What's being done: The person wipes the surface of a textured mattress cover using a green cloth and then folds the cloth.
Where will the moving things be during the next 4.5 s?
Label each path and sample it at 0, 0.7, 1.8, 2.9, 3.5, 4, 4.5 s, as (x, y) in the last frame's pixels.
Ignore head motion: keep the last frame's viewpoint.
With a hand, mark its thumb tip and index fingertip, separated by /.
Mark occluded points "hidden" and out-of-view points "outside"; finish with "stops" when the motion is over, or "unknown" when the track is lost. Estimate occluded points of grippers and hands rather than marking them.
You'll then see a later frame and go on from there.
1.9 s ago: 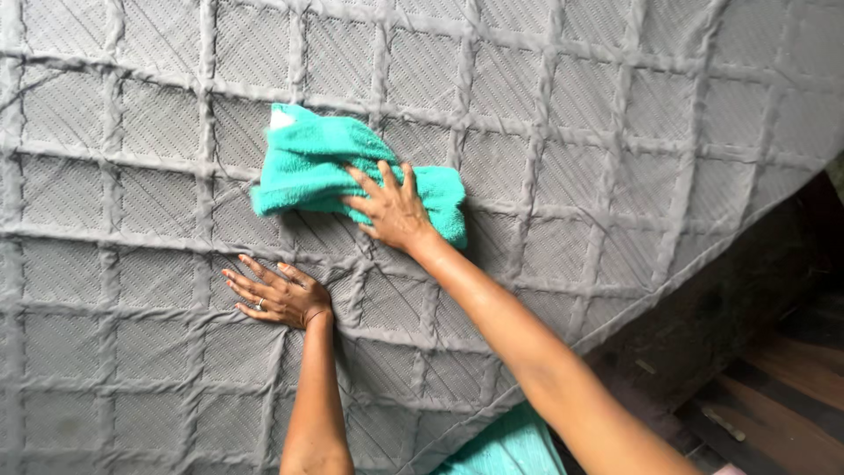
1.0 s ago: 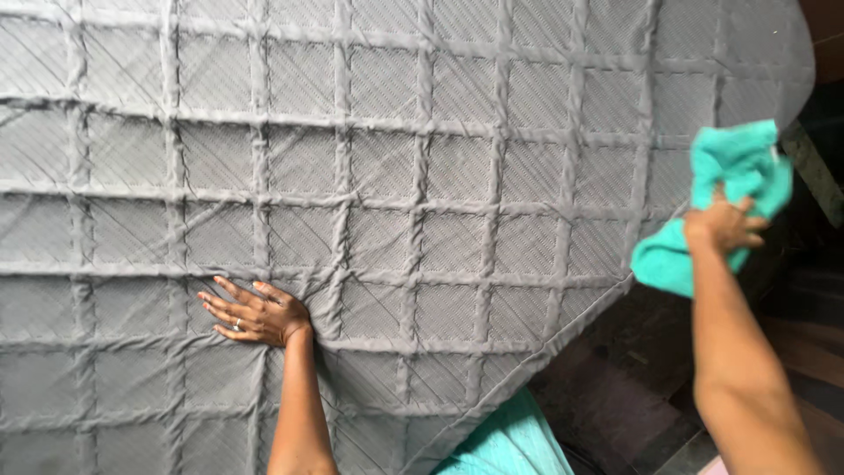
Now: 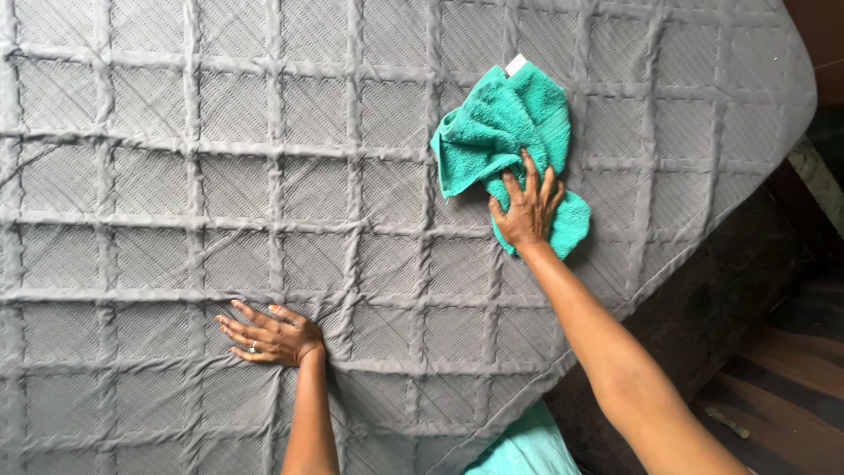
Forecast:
green cloth: (514, 148) (517, 135) (798, 176) (821, 167) (601, 39) (248, 146) outside
left hand: (269, 307)/(233, 302) (465, 159)/(450, 122) (446, 158)/(432, 121) (448, 160)/(434, 124) (446, 122)/(429, 87) (443, 107)/(430, 71) (439, 110)/(428, 72)
right hand: (492, 201)/(504, 176) (499, 191)/(507, 165) (815, 144)/outside outside (568, 76)/(587, 49) (279, 158)/(248, 155) outside

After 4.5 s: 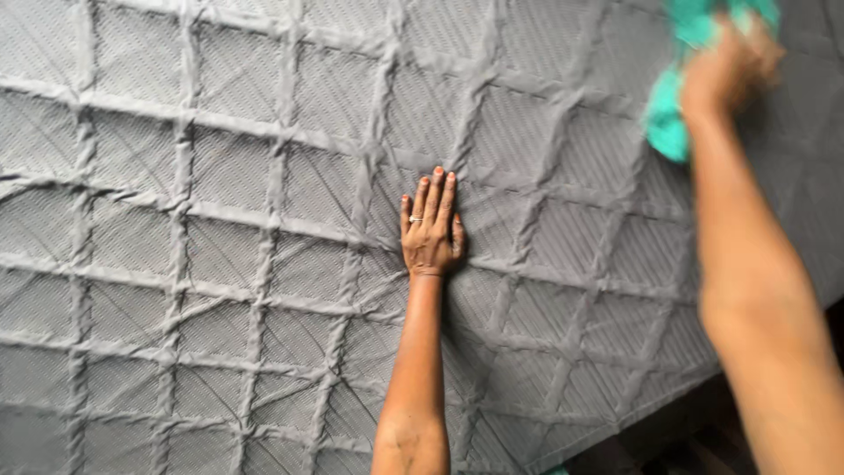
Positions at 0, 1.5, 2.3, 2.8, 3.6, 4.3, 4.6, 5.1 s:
green cloth: (699, 46) outside (641, 105) (768, 264) (357, 245) (350, 232) (353, 229) (344, 234)
left hand: (454, 216)/(449, 175) (454, 215)/(450, 174) (461, 224)/(449, 188) (455, 272)/(438, 237) (215, 383)/(178, 363) (211, 379)/(177, 357) (214, 377)/(183, 355) (206, 382)/(174, 360)
right hand: (758, 81)/(780, 48) outside (639, 164)/(656, 137) (686, 219)/(717, 196) (362, 301)/(313, 282) (348, 293)/(310, 257) (353, 292)/(315, 253) (346, 291)/(311, 256)

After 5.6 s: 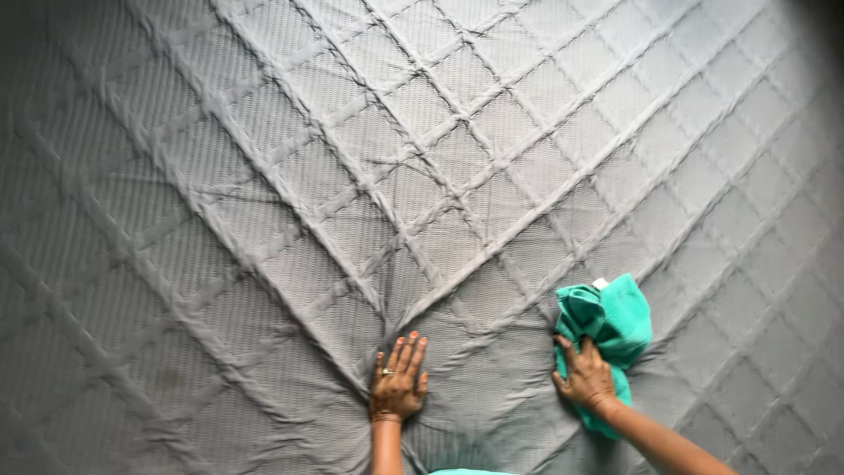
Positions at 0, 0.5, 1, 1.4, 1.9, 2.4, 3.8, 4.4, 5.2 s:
green cloth: (604, 336) (605, 333) (614, 300) (681, 172) (676, 150) (560, 118) (803, 51) (735, 74) (741, 66)
left hand: (423, 370)/(422, 340) (426, 370)/(423, 337) (556, 300)/(534, 285) (632, 224)/(618, 202) (632, 205)/(619, 182) (627, 207)/(617, 185) (629, 207)/(615, 184) (630, 209)/(619, 184) (659, 130)/(652, 104)
right hand: (554, 373)/(558, 334) (556, 371)/(560, 334) (582, 323)/(575, 308) (635, 190)/(642, 164) (632, 161)/(641, 131) (597, 128)/(572, 124) (803, 77)/(812, 62) (679, 100)/(700, 66) (686, 92)/(710, 60)

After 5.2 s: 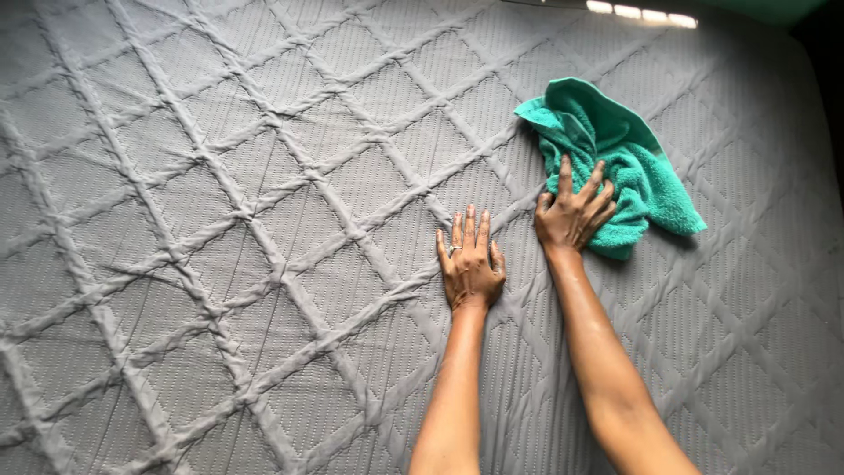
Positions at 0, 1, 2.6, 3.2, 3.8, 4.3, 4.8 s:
green cloth: (609, 165) (758, 219) hidden hidden (463, 117) (422, 109) (434, 94)
left hand: (493, 244)/(482, 209) (491, 212)/(481, 174) (486, 216)/(475, 177) (485, 216)/(476, 178) (487, 219)/(476, 185) (469, 218)/(467, 191) (448, 153)/(481, 122)
right hand: (548, 193)/(566, 155) (730, 206)/(753, 199) unknown

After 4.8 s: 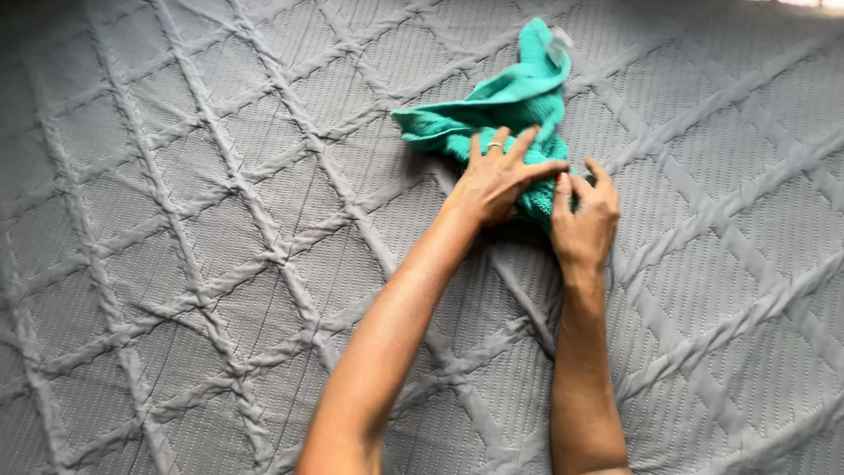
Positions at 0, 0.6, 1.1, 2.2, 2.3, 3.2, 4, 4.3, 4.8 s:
green cloth: (504, 121) (174, 93) (562, 31) (619, 34) (570, 32) (325, 74) (318, 62) (441, 125) (164, 109)
left hand: (517, 195)/(564, 161) (242, 144)/(201, 105) (526, 85)/(556, 63) (552, 76)/(585, 57) (498, 71)/(528, 58) (303, 35)/(265, 18) (335, 96)/(308, 53) (429, 163)/(459, 128) (203, 170)/(169, 119)
right hand: (559, 180)/(568, 169) (551, 195)/(565, 167) (540, 205)/(555, 171) (536, 198)/(549, 170) stops

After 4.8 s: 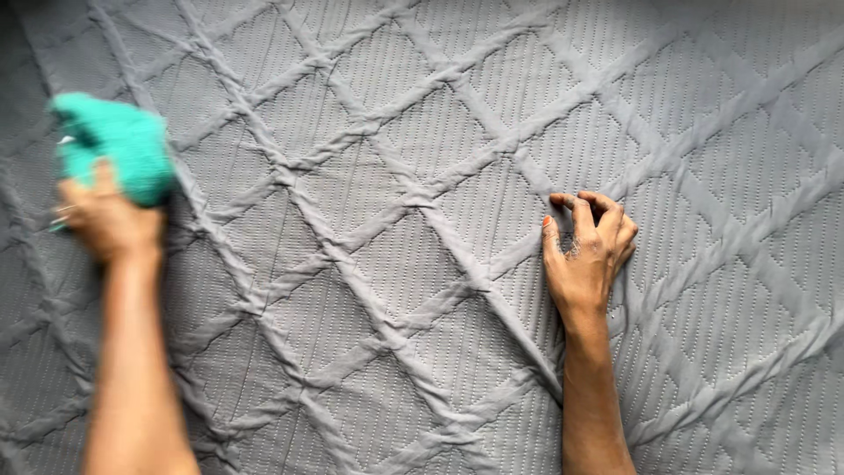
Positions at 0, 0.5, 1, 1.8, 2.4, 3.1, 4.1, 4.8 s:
green cloth: (116, 148) (386, 235) (233, 234) (342, 336) (137, 346) outside (104, 473) outside
left hand: (171, 209)/(124, 158) (382, 261)/(406, 243) (235, 287)/(247, 245) (367, 344)/(387, 322) (150, 365)/(163, 329) outside outside outside
right hand: (546, 224)/(556, 201) (544, 222)/(554, 199) (427, 281)/(423, 229) (407, 447)/(414, 399) (421, 434)/(420, 394) (411, 444)/(407, 416) outside/(87, 472) outside

